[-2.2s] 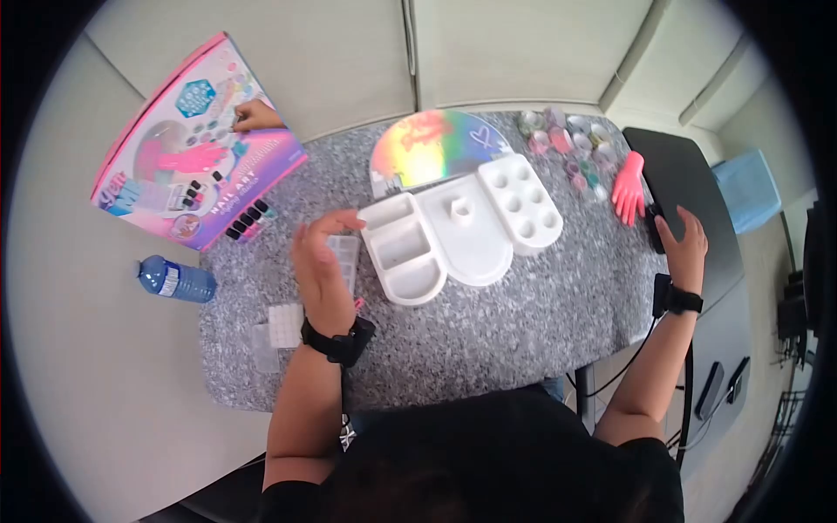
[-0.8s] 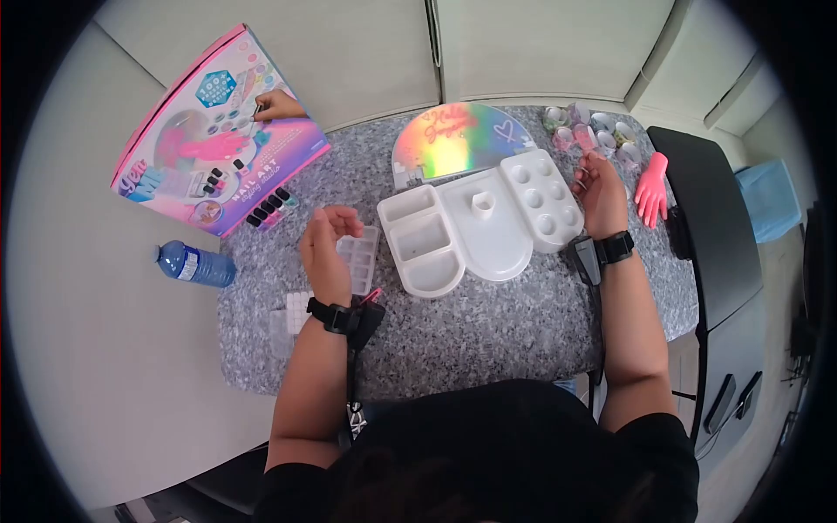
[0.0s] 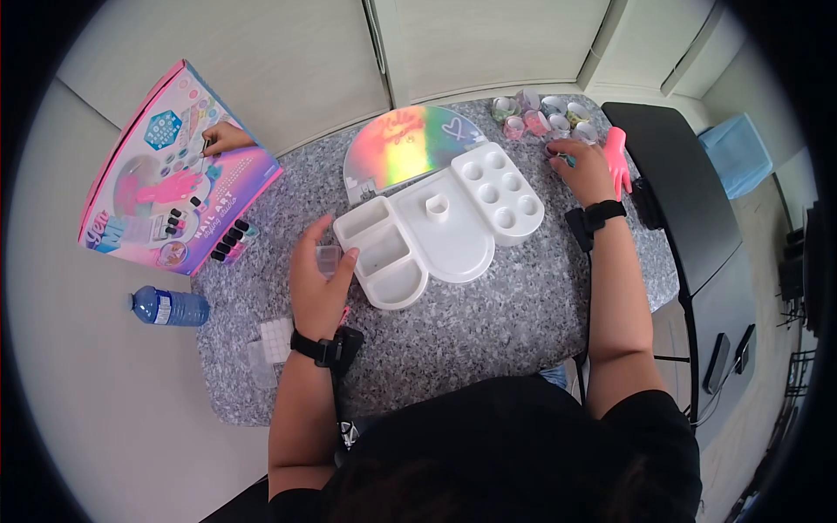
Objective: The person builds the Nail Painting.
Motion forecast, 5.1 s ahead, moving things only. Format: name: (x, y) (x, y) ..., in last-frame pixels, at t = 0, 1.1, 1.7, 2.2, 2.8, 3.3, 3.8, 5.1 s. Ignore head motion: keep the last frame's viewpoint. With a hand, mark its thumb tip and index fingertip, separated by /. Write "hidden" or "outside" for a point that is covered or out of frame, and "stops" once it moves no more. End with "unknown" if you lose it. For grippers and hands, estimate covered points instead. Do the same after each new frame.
purple glitter pot: (560, 156) (474, 170) (479, 179) stops
green glitter pot: (555, 154) (555, 154) (527, 156) (503, 158) (503, 176) stops
pink glitter pot: hidden (562, 160) (562, 160) (554, 159) (547, 158) (492, 194) stops
teal glitter pot: (572, 160) (572, 160) (572, 160) (572, 160) (572, 160) (572, 160) (576, 157) (514, 203)
silver glitter pot: (571, 177) (571, 177) (571, 177) (571, 177) (571, 177) (571, 177) hidden (533, 200)
right hand: (554, 159)/(552, 143) (483, 172)/(478, 157) (548, 142)/(550, 132) (507, 166)/(509, 152) (547, 162)/(544, 152) (498, 201)/(495, 187) (567, 161)/(575, 150) (537, 208)/(531, 184)

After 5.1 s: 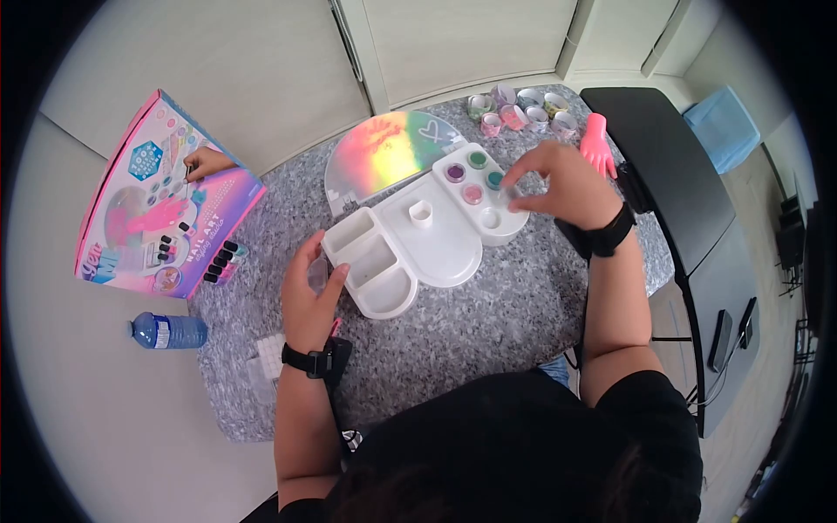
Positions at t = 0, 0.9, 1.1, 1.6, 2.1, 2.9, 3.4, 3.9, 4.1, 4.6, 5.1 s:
silver glitter pot: (514, 195) (490, 220) (490, 220) (490, 220) (490, 220) hidden hidden hidden hidden hidden hidden
white glitter pot: hidden (561, 160) (515, 193) (515, 204) (502, 243) hidden hidden hidden hidden hidden hidden
purple nail polish bottle: (213, 278) (213, 278) (213, 278) (213, 278) (207, 282) (304, 272) (329, 263) stops
pink nail polish bottle: (220, 271) (220, 271) (220, 271) (220, 271) (220, 271) (220, 271) (220, 271) (214, 269) (210, 279) (341, 268) (341, 271)
left hand: (342, 263)/(319, 230) (341, 264)/(319, 232) (343, 263)/(321, 231) (342, 258)/(318, 230) (205, 273)/(187, 263) (296, 278)/(287, 261) (332, 264)/(318, 246) (218, 268)/(210, 263) (204, 272)/(197, 274) (349, 268)/(337, 259) (326, 261)/(309, 233)
right hand: (518, 203)/(510, 179) (557, 170)/(557, 153) (525, 201)/(520, 178) (521, 213)/(522, 189) (487, 213)/(490, 200) (455, 284)/(417, 269) stops

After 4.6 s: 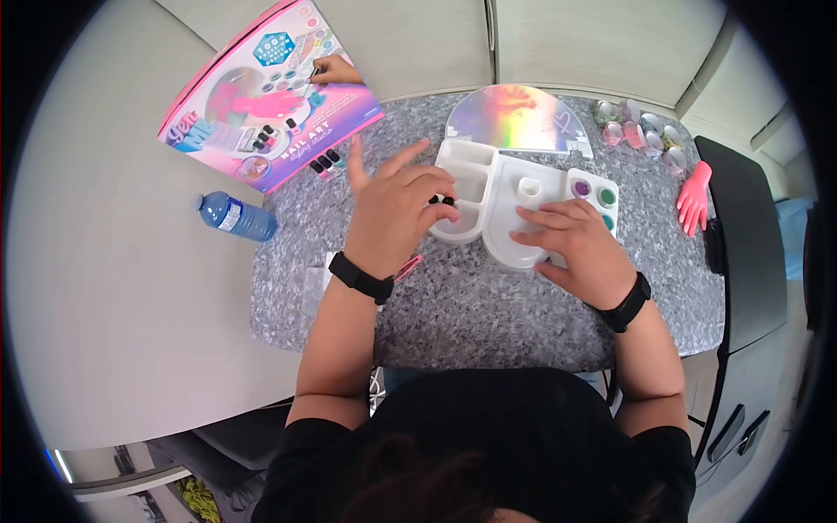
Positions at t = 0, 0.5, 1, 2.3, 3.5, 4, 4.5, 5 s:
pink nail polish bottle: (322, 170) (322, 170) (318, 167) (461, 210) stops
pale nail polish bottle: (330, 165) (330, 165) (330, 165) (330, 165) (473, 214) stops
left hand: (457, 210)/(449, 197) (434, 197)/(427, 165) (319, 163)/(303, 154) (359, 157)/(339, 148) (472, 229)/(471, 203) (472, 219)/(470, 188) (359, 160)/(349, 154) (351, 166)/(335, 148)

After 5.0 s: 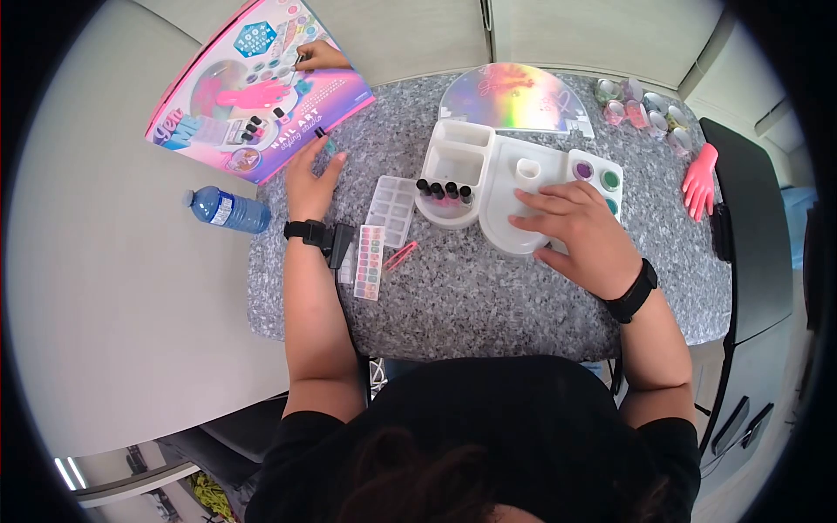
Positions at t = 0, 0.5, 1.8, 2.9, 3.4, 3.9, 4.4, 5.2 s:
teal nail polish bottle: (323, 136) (327, 140) (448, 205) stops
green patterned foil roll: (607, 90) (607, 90) (607, 90) (607, 90) (607, 90) (604, 85) (600, 79) (524, 300)
purple patterned foil roll: (632, 89) (632, 89) (632, 89) (632, 89) (632, 89) (626, 82) (621, 75) (543, 264)
left hand: (341, 152)/(325, 135) (347, 148)/(333, 135) (445, 217)/(434, 189) (445, 219)/(430, 149) (433, 200)/(438, 168) (417, 189)/(428, 152) (411, 188)/(431, 157) (471, 231)/(479, 224)

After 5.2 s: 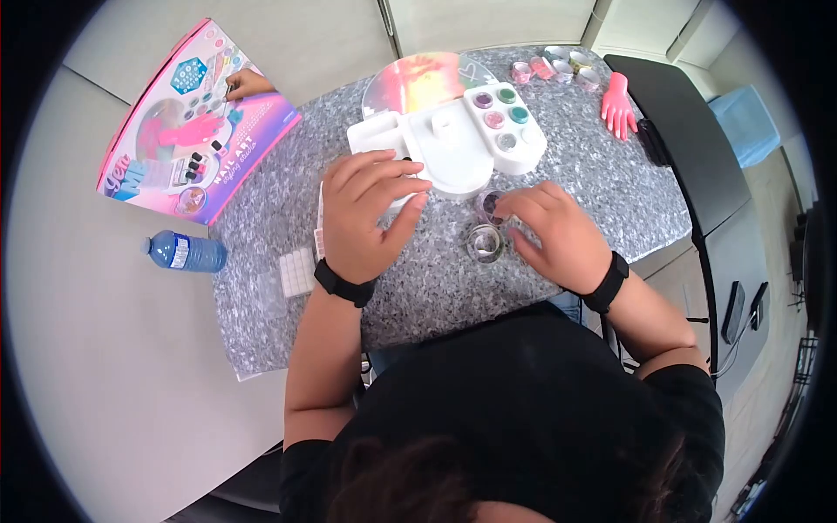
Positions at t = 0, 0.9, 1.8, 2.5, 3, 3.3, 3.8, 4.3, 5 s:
green patterned foil roll: (485, 242) (485, 242) (485, 242) (485, 242) (472, 249) (476, 249) (464, 246) stops
purple patterned foil roll: (490, 205) (473, 232) (480, 272) (477, 251) (471, 253) (476, 252) (464, 249) stops
blue patterned foil roll: (556, 55) (556, 55) (556, 55) (556, 55) (556, 55) (556, 55) (556, 55) (556, 55) (556, 123)
yellow patterned foil roll: (581, 60) (581, 60) (581, 60) (581, 60) (581, 60) (581, 60) (581, 60) (581, 60) (573, 108)
left hand: (414, 189)/(420, 181) (449, 245)/(445, 233) (464, 255)/(450, 239) (461, 267)/(450, 229) (461, 262)/(446, 227) (463, 264)/(457, 234) (469, 274)/(462, 217) (475, 272)/(466, 218) (478, 261)/(466, 190)
right hand: (515, 229)/(503, 216) (512, 249)/(498, 244) (525, 295)/(519, 282) (507, 260)/(506, 247) (507, 271)/(506, 247) (503, 268)/(496, 231) (492, 260)/(476, 218) (531, 163)/(522, 138) (565, 49)/(569, 51)

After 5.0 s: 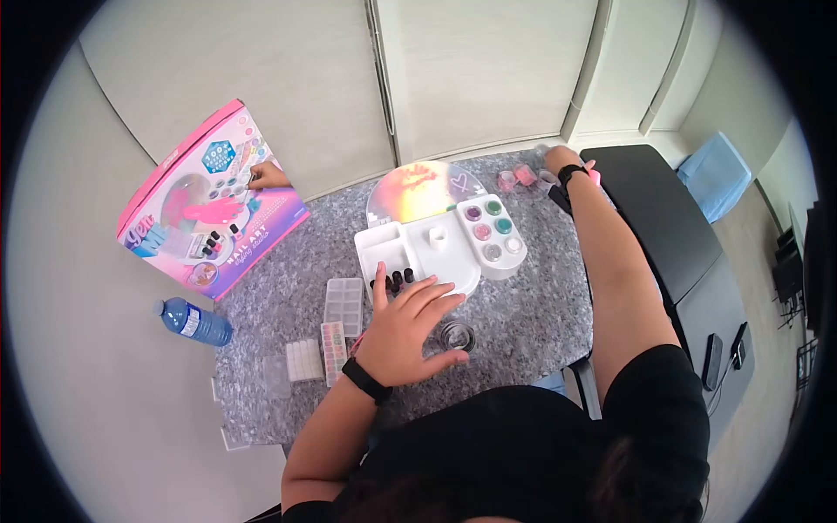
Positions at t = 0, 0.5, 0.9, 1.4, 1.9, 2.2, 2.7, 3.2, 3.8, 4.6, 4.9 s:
blue patterned foil roll: (533, 243) (525, 313) (497, 339) (497, 339) (491, 337) (467, 343) (459, 347) (456, 347) (465, 344) stops
yellow patterned foil roll: (546, 227) (534, 280) (527, 308) (524, 304) (519, 302) (519, 302) (519, 302) (519, 302) (491, 311) (463, 345) (469, 349)
left hand: (467, 356)/(458, 298) (458, 341)/(453, 307) (465, 352)/(469, 313) (468, 355)/(472, 321) (469, 362)/(480, 333) (450, 349)/(464, 336) (443, 362)/(429, 342) (447, 362)/(438, 342) (463, 359)/(468, 327) (444, 358)/(436, 340) (448, 365)/(447, 348)
right hand: (545, 151)/(549, 151) (550, 303)/(528, 292) (531, 353)/(517, 323) (526, 348)/(513, 309) (498, 352)/(495, 339) (479, 360)/(481, 346) (480, 358)/(482, 347) (477, 373)/(474, 356) (506, 322)/(503, 311) (487, 359)/(489, 347) (494, 368)/(496, 361)

